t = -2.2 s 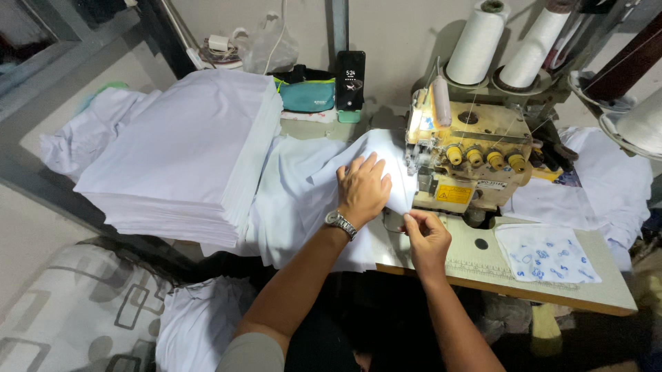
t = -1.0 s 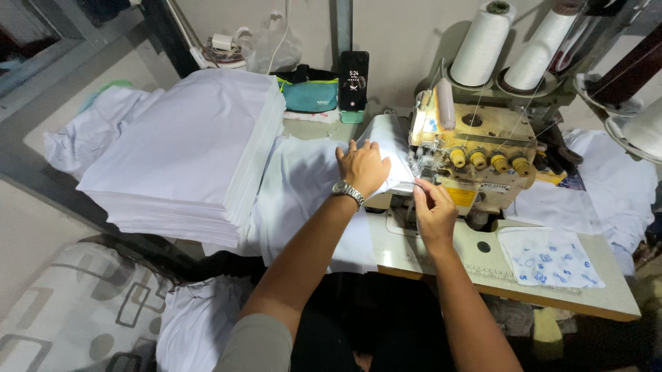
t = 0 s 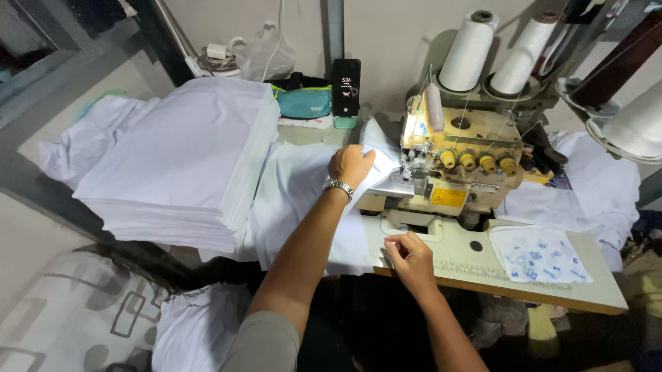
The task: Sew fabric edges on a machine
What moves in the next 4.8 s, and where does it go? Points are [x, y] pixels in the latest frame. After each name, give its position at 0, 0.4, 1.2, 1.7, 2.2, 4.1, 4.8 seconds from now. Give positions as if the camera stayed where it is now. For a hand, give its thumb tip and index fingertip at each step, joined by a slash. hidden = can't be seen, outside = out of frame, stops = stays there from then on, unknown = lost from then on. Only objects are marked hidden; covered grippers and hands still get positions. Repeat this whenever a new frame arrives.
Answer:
white fabric piece: [370, 168] [367, 169] [370, 225] [390, 226] [364, 246] [366, 228] [359, 236]
left hand: [371, 153]/[364, 155] [360, 150]/[359, 153] [363, 219]/[362, 214] [374, 220]/[378, 215] [354, 227]/[361, 211] [387, 212]/[392, 190] [392, 203]/[392, 183]
right hand: [386, 244]/[384, 240] [384, 243]/[384, 240] [391, 215]/[393, 210] [426, 199]/[428, 193] [381, 285]/[369, 282] [396, 190]/[409, 171] [398, 234]/[411, 222]

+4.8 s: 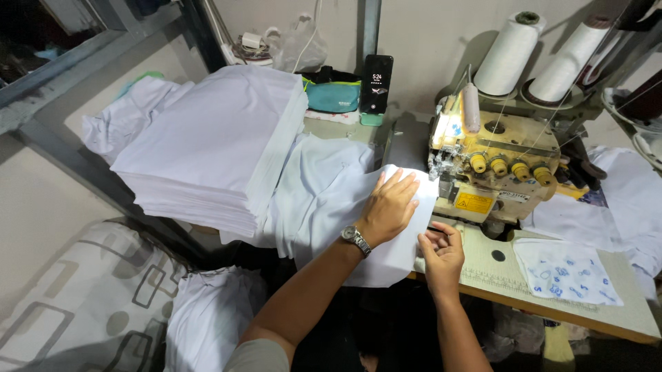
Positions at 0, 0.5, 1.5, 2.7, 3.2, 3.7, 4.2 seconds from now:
white fabric piece: [381, 232] [381, 233] [369, 243] [389, 225] stops
left hand: [418, 202]/[420, 182] [418, 201]/[421, 180] [351, 325]/[365, 320] [408, 188]/[406, 186] stops
right hand: [421, 235]/[435, 223] [414, 243]/[420, 231] [401, 308]/[386, 286] [409, 282]/[407, 281] stops

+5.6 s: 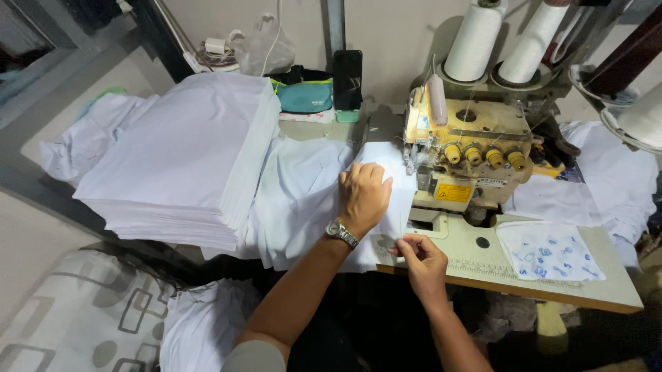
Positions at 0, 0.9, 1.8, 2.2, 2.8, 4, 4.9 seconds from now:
white fabric piece: [378, 196] [369, 166] [370, 160] [371, 164] [354, 176] [386, 218] [394, 264]
left hand: [391, 180]/[382, 177] [383, 166]/[379, 152] [376, 152]/[366, 143] [372, 148]/[362, 143] [349, 152]/[344, 142] [363, 216]/[355, 211] [344, 244]/[342, 242]
right hand: [400, 242]/[400, 240] [409, 193]/[411, 191] [404, 230]/[402, 224] [390, 245]/[391, 241] [393, 244]/[395, 237] [425, 192]/[425, 184] [455, 245]/[453, 236]

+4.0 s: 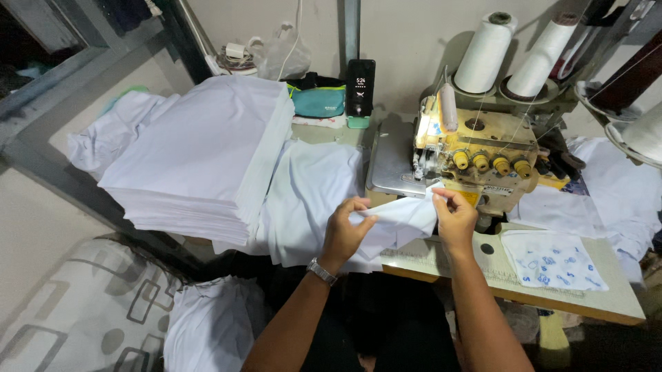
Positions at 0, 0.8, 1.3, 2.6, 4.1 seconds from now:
white fabric piece: [398, 220] [407, 263] [333, 335] [164, 349] [164, 349]
left hand: [375, 218]/[367, 212] [357, 242]/[356, 240] [280, 329]/[273, 321] [271, 204]/[274, 186] [217, 196]/[219, 189]
right hand: [436, 198]/[437, 189] [468, 244]/[467, 235] outside/[497, 357] [322, 235]/[317, 225] [229, 198]/[232, 194]

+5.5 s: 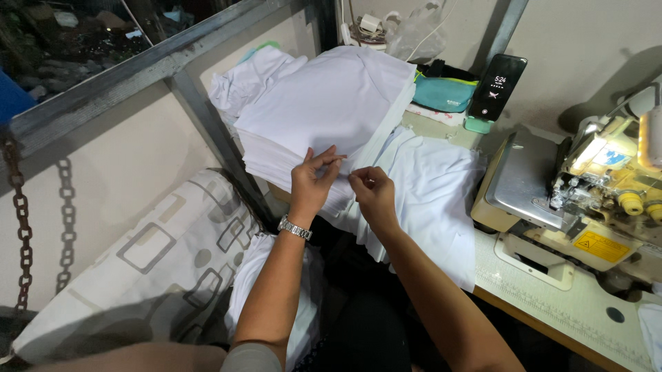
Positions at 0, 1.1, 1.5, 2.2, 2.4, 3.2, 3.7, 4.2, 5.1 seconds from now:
white fabric piece: [326, 103] [327, 103] [327, 103] [329, 104] [329, 104] [312, 102] [235, 61] [406, 294] [468, 251]
left hand: [340, 162]/[343, 160] [341, 159]/[342, 154] [342, 156]/[341, 153] [351, 158]/[354, 155] [350, 153]/[353, 148] [236, 81]/[238, 76] [173, 4]/[180, 2] [523, 201]/[511, 200] [589, 159]/[575, 163]
right hand: [351, 176]/[352, 175] [349, 173]/[349, 160] [357, 189]/[350, 169] [360, 198]/[351, 171] [361, 199]/[351, 170] [363, 203]/[351, 170] [366, 217]/[362, 178] [540, 240]/[510, 187] [503, 265]/[504, 264]

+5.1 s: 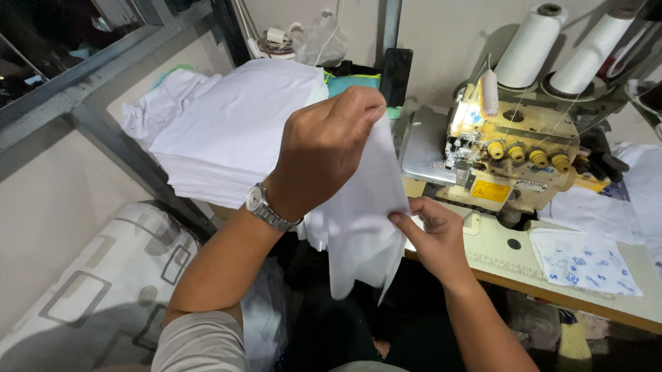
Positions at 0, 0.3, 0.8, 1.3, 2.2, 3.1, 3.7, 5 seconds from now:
white fabric piece: [364, 212] [358, 221] [367, 224] [383, 228] [382, 229] [376, 209] [371, 215] [376, 203]
left hand: [374, 105]/[376, 112] [380, 130]/[375, 125] [419, 134]/[422, 131] [441, 164]/[425, 163] [446, 182]/[446, 168] [343, 161]/[332, 158] [384, 321]/[386, 295] [371, 224]/[372, 222]
right hand: [392, 216]/[394, 216] [398, 213]/[399, 217] [401, 231]/[402, 234] [409, 251]/[412, 257] [425, 247]/[427, 250] [393, 280]/[388, 276] [382, 284]/[376, 282] [406, 262]/[402, 261]

